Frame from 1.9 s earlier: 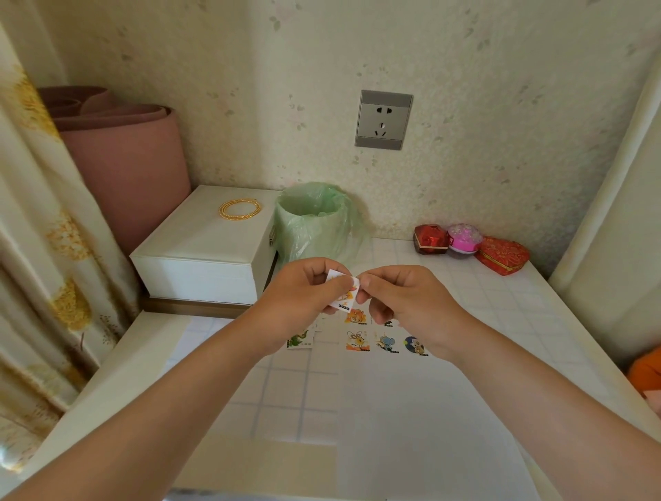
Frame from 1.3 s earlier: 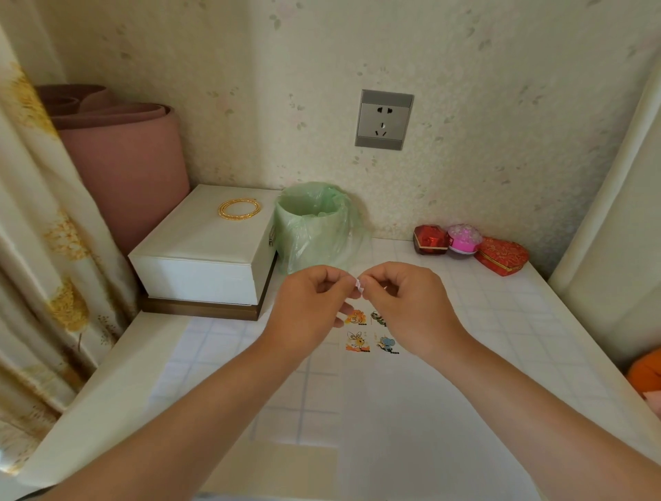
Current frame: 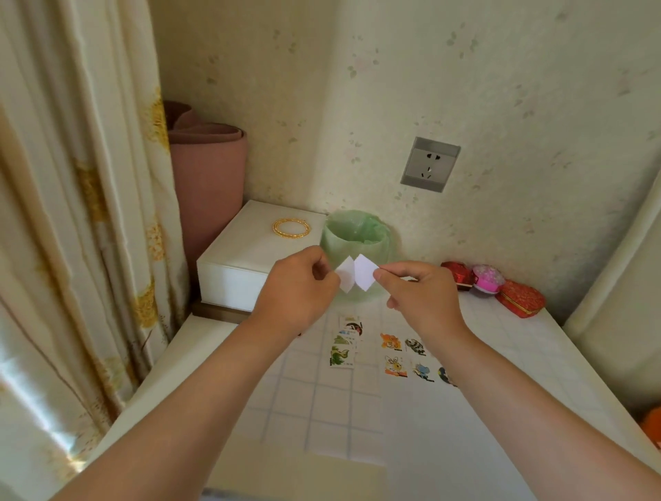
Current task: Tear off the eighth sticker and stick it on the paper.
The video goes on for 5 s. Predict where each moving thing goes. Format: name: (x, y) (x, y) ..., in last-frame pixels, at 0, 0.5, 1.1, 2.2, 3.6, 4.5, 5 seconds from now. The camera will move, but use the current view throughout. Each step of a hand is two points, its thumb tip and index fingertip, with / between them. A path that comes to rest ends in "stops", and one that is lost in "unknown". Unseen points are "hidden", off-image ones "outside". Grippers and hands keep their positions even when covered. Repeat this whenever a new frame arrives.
orange and yellow cartoon sticker: (345, 275) (339, 254) (411, 286) (480, 328) (530, 357) (509, 378) (518, 382)
white sticker backing square: (365, 272) (354, 229) hidden hidden hidden hidden hidden
left hand: (330, 275)/(329, 279) (328, 265)/(333, 270) (381, 300)/(384, 305) (431, 322)/(429, 328) (460, 337)/(470, 347) (464, 393)/(455, 361) (459, 393)/(472, 380)
right hand: (378, 269)/(377, 267) (365, 229)/(363, 222) (395, 305)/(396, 299) (447, 325)/(445, 328) (489, 345)/(484, 350) (472, 369)/(477, 371) (467, 369)/(476, 370)

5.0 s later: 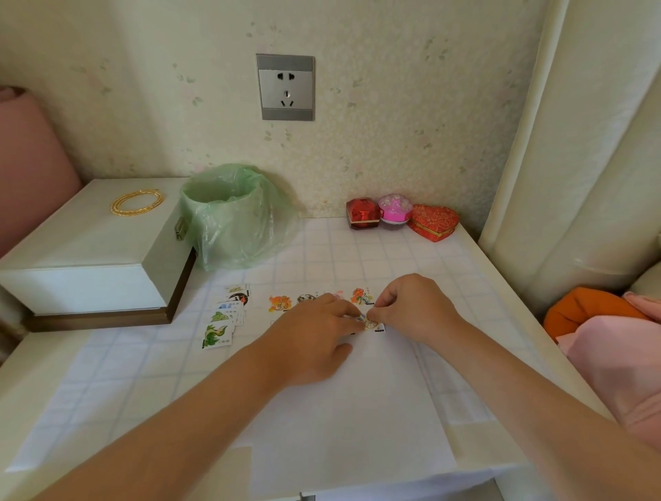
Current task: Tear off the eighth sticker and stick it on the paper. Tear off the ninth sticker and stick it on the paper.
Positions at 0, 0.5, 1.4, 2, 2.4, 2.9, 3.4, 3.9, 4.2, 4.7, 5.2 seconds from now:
left hand: (348, 342)/(366, 324) (369, 363)/(359, 326) (366, 367)/(363, 313) (366, 364)/(358, 329) (369, 360)/(362, 313) (371, 355)/(364, 318) (376, 373)/(365, 312) (377, 374)/(363, 312) (367, 360)/(359, 313) (260, 306)/(264, 277) (212, 337)/(220, 309)
right hand: (366, 312)/(376, 311) (377, 318)/(371, 314) (381, 356)/(368, 312) (387, 344)/(366, 318) (390, 328)/(375, 317) (374, 306)/(371, 306) (380, 333)/(365, 318) (383, 359)/(366, 311) (382, 343)/(365, 309) (288, 314)/(275, 300) (214, 340)/(222, 313)

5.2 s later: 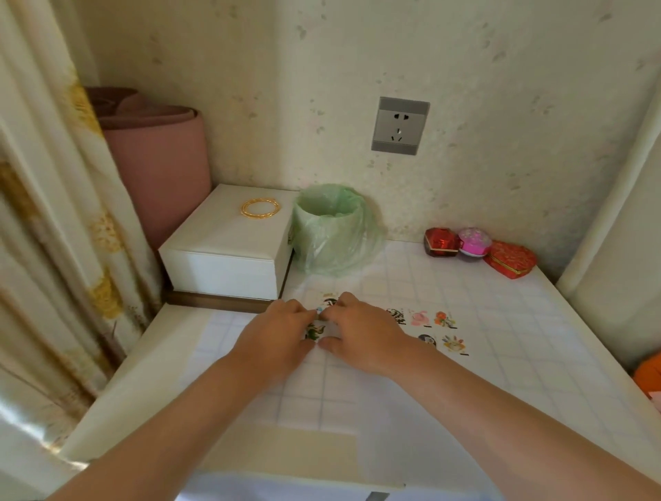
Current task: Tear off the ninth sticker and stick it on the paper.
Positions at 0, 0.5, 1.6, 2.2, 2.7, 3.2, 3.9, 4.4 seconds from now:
dark green crocodile sticker: (314, 332) (319, 320) (335, 300) (335, 288) (336, 290) stops
left hand: (315, 333)/(321, 310) (315, 312)/(313, 313) (338, 282)/(339, 286) (341, 275)/(342, 277) (344, 276)/(346, 277) stops
right hand: (318, 336)/(321, 314) (324, 320)/(322, 312) (343, 283)/(342, 285) (350, 273)/(345, 281) (350, 273)/(344, 279) (356, 274)/(352, 287) (354, 273)/(351, 295) (354, 277)/(350, 290)

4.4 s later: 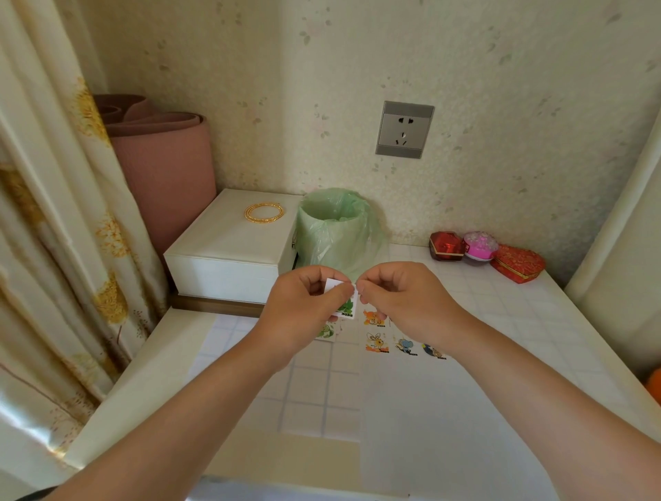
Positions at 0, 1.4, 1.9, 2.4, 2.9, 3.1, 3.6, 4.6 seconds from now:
dark green crocodile sticker: (341, 300) (343, 298) (347, 288) (326, 268) (291, 253) (283, 245) (297, 240) (350, 280)
white sticker backing square: hidden hidden hidden (328, 264) (324, 242) (332, 205) hidden hidden
left hand: (349, 286)/(351, 286) (350, 286)/(348, 276) (341, 278)/(348, 282) (322, 269)/(328, 278) (270, 253)/(273, 269) (264, 245)/(270, 258) (279, 243)/(283, 254) (343, 291)/(346, 306)
right hand: (358, 282)/(355, 295) (363, 282)/(357, 299) (351, 279)/(346, 292) (331, 268)/(324, 269) (342, 234)/(336, 239) (342, 202)/(338, 206) (329, 199)/(330, 220) (379, 263)/(380, 252)

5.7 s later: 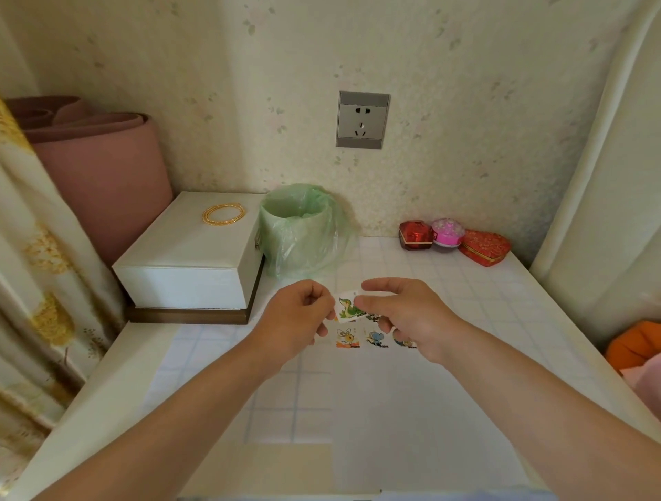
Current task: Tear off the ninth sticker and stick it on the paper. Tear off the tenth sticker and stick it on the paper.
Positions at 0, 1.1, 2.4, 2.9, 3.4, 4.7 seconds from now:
dark green crocodile sticker: (350, 307) (353, 366) stops
left hand: (328, 299)/(334, 307) (347, 382)/(343, 325) (345, 411)/(349, 368) (341, 388)/(340, 374) (338, 388)/(345, 372) (341, 412)/(335, 386)
right hand: (355, 302)/(361, 291) (353, 357)/(357, 362) (370, 413)/(358, 370) (369, 404)/(363, 379) (357, 350)/(351, 355) (374, 391)/(359, 366)

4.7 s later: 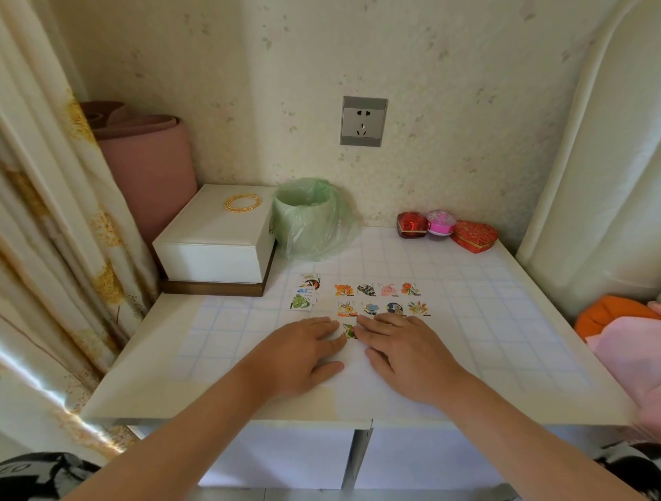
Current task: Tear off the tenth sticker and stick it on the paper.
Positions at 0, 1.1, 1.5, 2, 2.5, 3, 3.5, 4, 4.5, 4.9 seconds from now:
light green cartoon sticker: (301, 302) (301, 302) (299, 302) (298, 301) (322, 285) (327, 282) (328, 277) (324, 271) stops
left hand: (341, 362)/(336, 346) (298, 299)/(302, 282) (303, 308)/(309, 292) (293, 295)/(300, 284) (313, 284)/(319, 276) (328, 267)/(328, 274) (329, 265)/(329, 270) stops
right hand: (369, 347)/(357, 330) (323, 294)/(319, 289) (301, 308)/(306, 297) (303, 307)/(300, 289) (335, 278)/(331, 281) (336, 271)/(334, 272) (335, 263)/(332, 265) (334, 260)/(330, 263) (338, 258)/(331, 266) (336, 263)/(334, 270)

